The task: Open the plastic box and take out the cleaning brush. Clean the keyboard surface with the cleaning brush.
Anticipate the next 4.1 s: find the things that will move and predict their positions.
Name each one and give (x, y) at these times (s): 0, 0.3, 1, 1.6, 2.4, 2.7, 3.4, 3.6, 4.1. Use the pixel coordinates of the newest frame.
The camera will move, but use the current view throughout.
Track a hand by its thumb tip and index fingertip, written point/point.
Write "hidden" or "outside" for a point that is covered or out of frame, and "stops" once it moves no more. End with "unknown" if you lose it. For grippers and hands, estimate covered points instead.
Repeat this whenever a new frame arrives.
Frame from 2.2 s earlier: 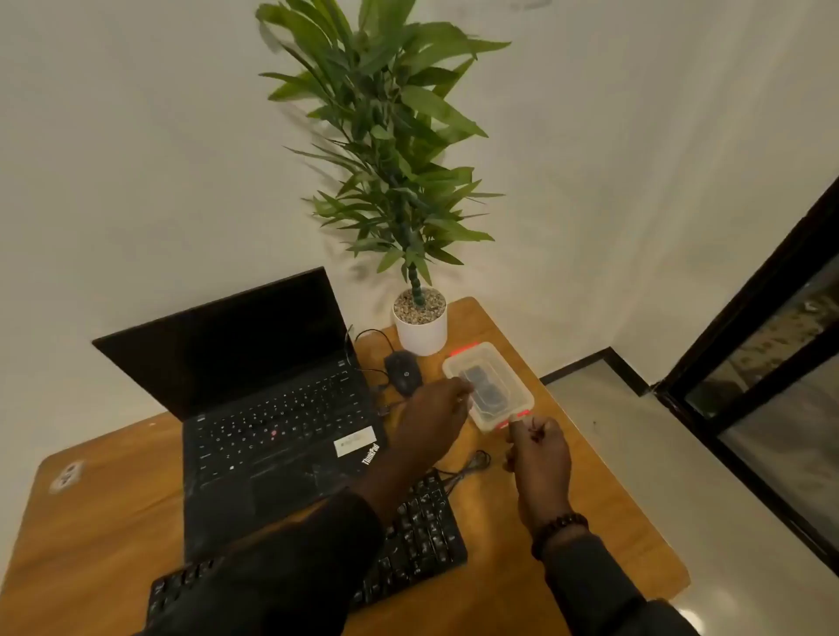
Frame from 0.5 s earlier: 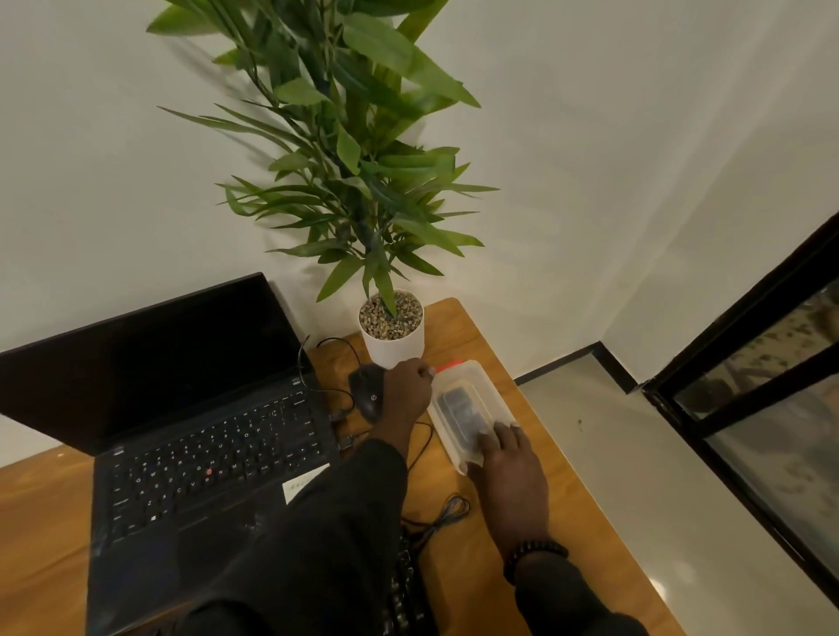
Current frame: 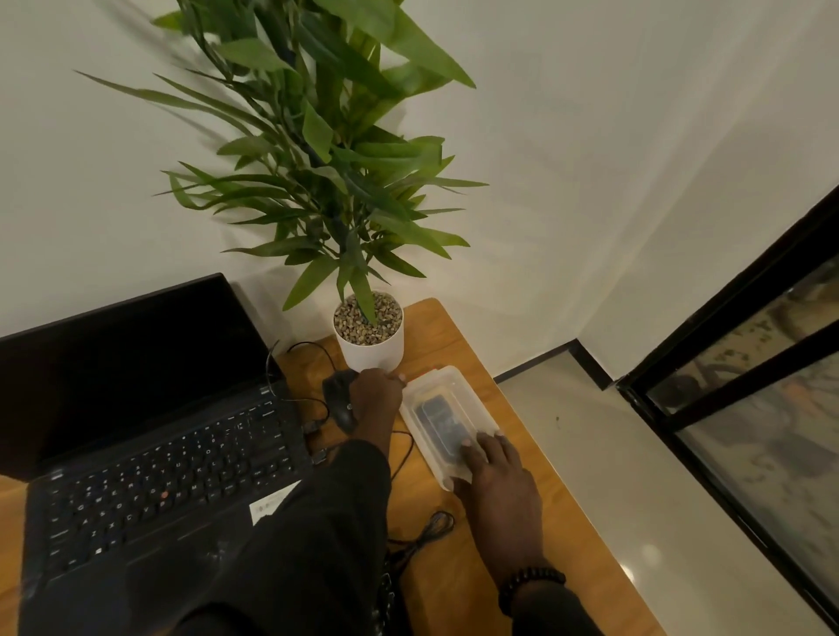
clear plastic lid: (450, 425) (450, 427) (457, 418) (518, 545) (511, 594) (511, 602) stops
clear plastic box with red latches: (450, 430) (453, 434) (453, 434) (453, 434) (453, 434) (454, 434) (447, 409) (440, 410) (449, 458)
black cleaning brush: (444, 428) (444, 428) (444, 428) (444, 428) (444, 428) (444, 428) (429, 422) (434, 427) (427, 442)
left hand: (399, 373)/(383, 381) (387, 413)/(387, 426) (429, 440)/(417, 434) (485, 536)/(486, 522) (477, 568)/(460, 595) (437, 482)/(443, 483) (423, 454)/(430, 435) (423, 450)/(424, 434) (411, 424)/(426, 437)
right hand: (450, 476)/(459, 436) (493, 438)/(504, 418) (486, 416)/(494, 410) (487, 627)/(506, 583) (572, 584)/(563, 577) (508, 460)/(503, 458) (436, 420)/(446, 417) (435, 424)/(444, 425) (442, 436)/(425, 431)

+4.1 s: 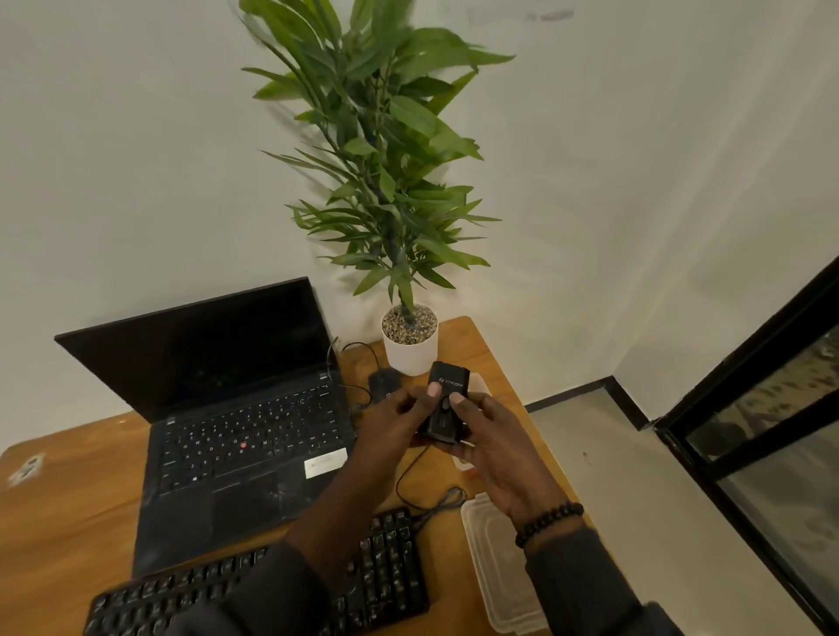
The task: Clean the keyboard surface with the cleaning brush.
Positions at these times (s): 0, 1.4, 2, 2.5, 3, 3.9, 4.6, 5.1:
black cleaning brush: (446, 403) (426, 400) (425, 426) (423, 492) (442, 566) (452, 586) (447, 587) (442, 605)
left hand: (434, 385)/(446, 402) (424, 373)/(430, 387) (421, 393)/(426, 414) (369, 467)/(378, 465) outside/(337, 532) outside/(332, 522) outside/(330, 520) outside/(328, 522)
right hand: (456, 395)/(445, 396) (397, 432)/(414, 366) (404, 435)/(396, 445) (391, 502)/(394, 507) (417, 575)/(417, 557) (425, 596)/(426, 593) (422, 591)/(427, 589) (414, 612)/(420, 618)

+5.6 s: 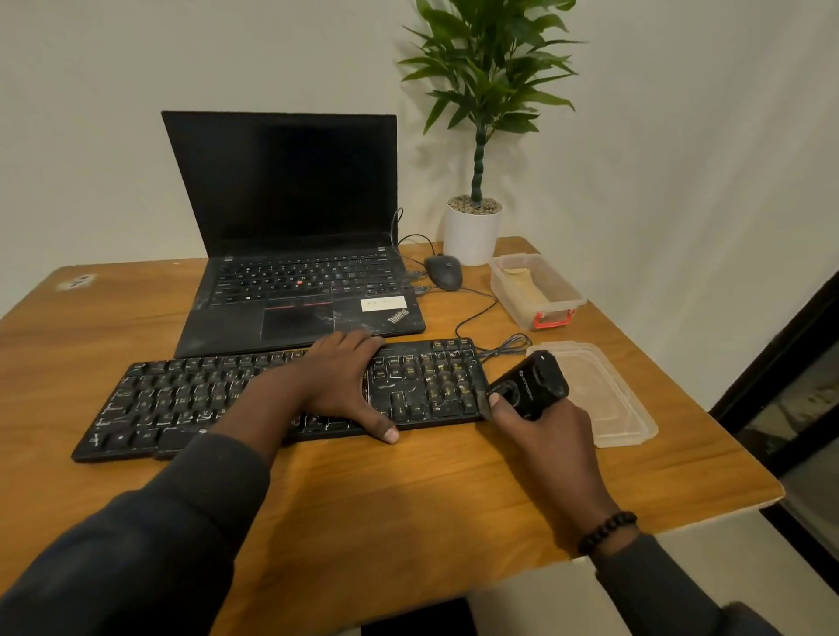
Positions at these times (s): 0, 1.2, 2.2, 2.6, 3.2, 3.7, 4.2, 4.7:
black cleaning brush: (527, 388) (521, 370) (507, 388) (500, 396) (502, 397) (499, 394) (468, 403) (448, 411)
left hand: (396, 437)/(387, 336) (394, 435)/(388, 336) (397, 437)/(388, 335) (397, 438)/(388, 335) (398, 438)/(387, 336) (399, 439)/(389, 334) (371, 448)/(369, 333) (368, 447)/(368, 337)
right hand: (491, 399)/(503, 405) (488, 380)/(501, 389) (468, 397)/(484, 407) (460, 404)/(472, 418) (464, 401)/(474, 417) (466, 394)/(474, 402) (428, 417)/(444, 426) (413, 421)/(432, 432)

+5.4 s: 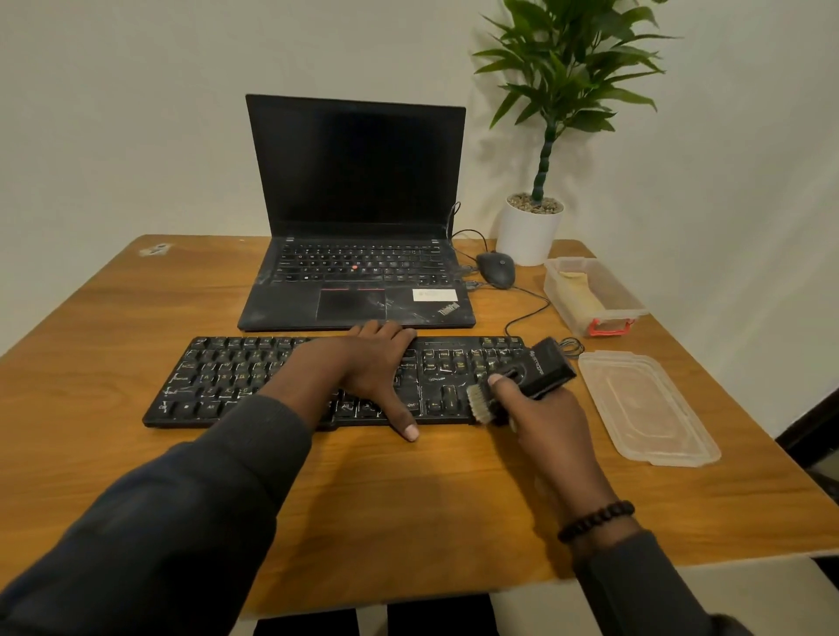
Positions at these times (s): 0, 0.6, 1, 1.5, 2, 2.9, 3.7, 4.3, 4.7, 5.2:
black cleaning brush: (524, 378) (489, 357) (491, 360) (486, 346) (495, 343) (486, 359) (464, 358) (455, 367) (444, 358) (431, 369)
right hand: (491, 377)/(495, 387) (458, 374)/(470, 366) (462, 373)/(472, 369) (457, 362)/(469, 361) (466, 354)/(476, 359) (459, 364)/(459, 377) (436, 361)/(443, 372) (429, 373)/(441, 370) (416, 368)/(433, 369) (408, 387)/(424, 377)

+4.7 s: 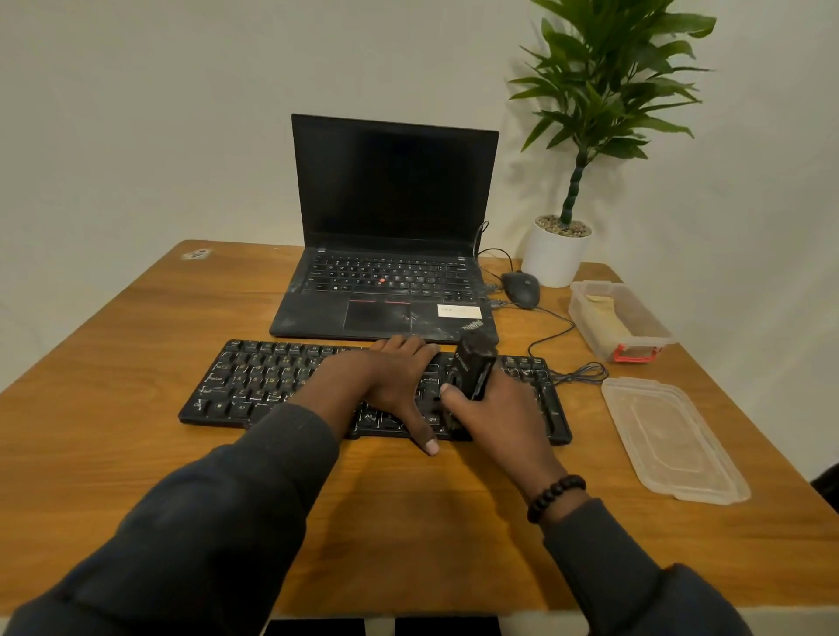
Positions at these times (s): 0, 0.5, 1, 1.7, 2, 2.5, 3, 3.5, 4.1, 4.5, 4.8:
black cleaning brush: (468, 375) (455, 386) (499, 399) (494, 410) (482, 392) (473, 418) (494, 410) (478, 410) (476, 402) (474, 406) (473, 409)
left hand: (432, 446)/(441, 342) (431, 446)/(442, 343) (360, 456)/(373, 343) (356, 457)/(368, 340) (363, 456)/(368, 341) (366, 446)/(349, 344) stops
right hand: (440, 384)/(456, 386) (432, 401)/(448, 393) (467, 400)/(475, 404) (464, 414)/(471, 430) (451, 398)/(460, 412) (439, 425)/(451, 438) (459, 412)/(466, 426) (443, 418)/(449, 429) (446, 416)/(459, 422) (441, 416)/(457, 420) (439, 418)/(452, 426)

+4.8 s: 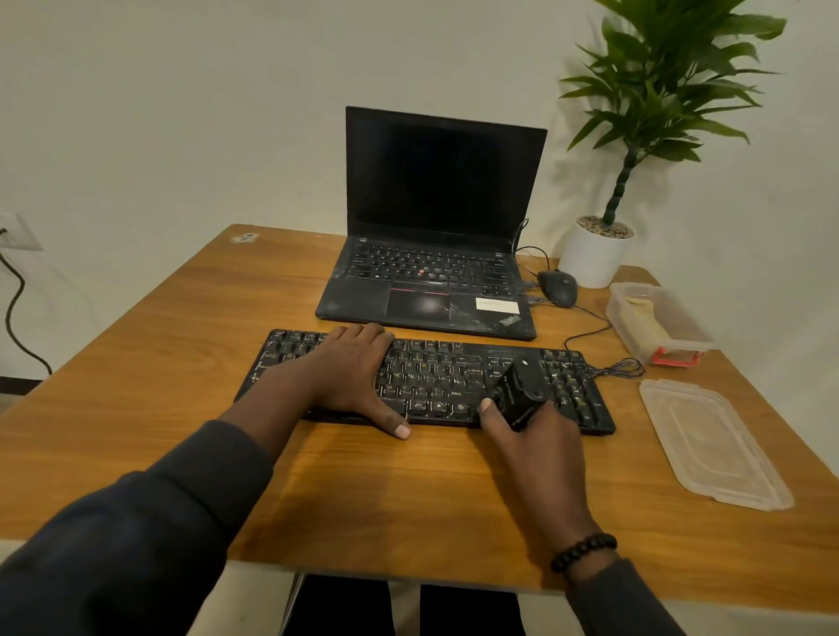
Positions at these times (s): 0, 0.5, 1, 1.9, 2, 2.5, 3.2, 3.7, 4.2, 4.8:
black cleaning brush: (515, 396) (530, 398) (486, 388) (463, 388) (482, 395) (496, 400) (467, 391) (461, 397) (460, 391) (468, 376)
right hand: (482, 402)/(494, 412) (498, 397)/(498, 409) (458, 393)/(466, 401) (441, 418)/(453, 392) (458, 422)/(467, 391) (470, 421)/(476, 395) (439, 403)/(454, 401) (431, 406)/(446, 414) (431, 402)/(445, 411) (435, 386)/(449, 395)

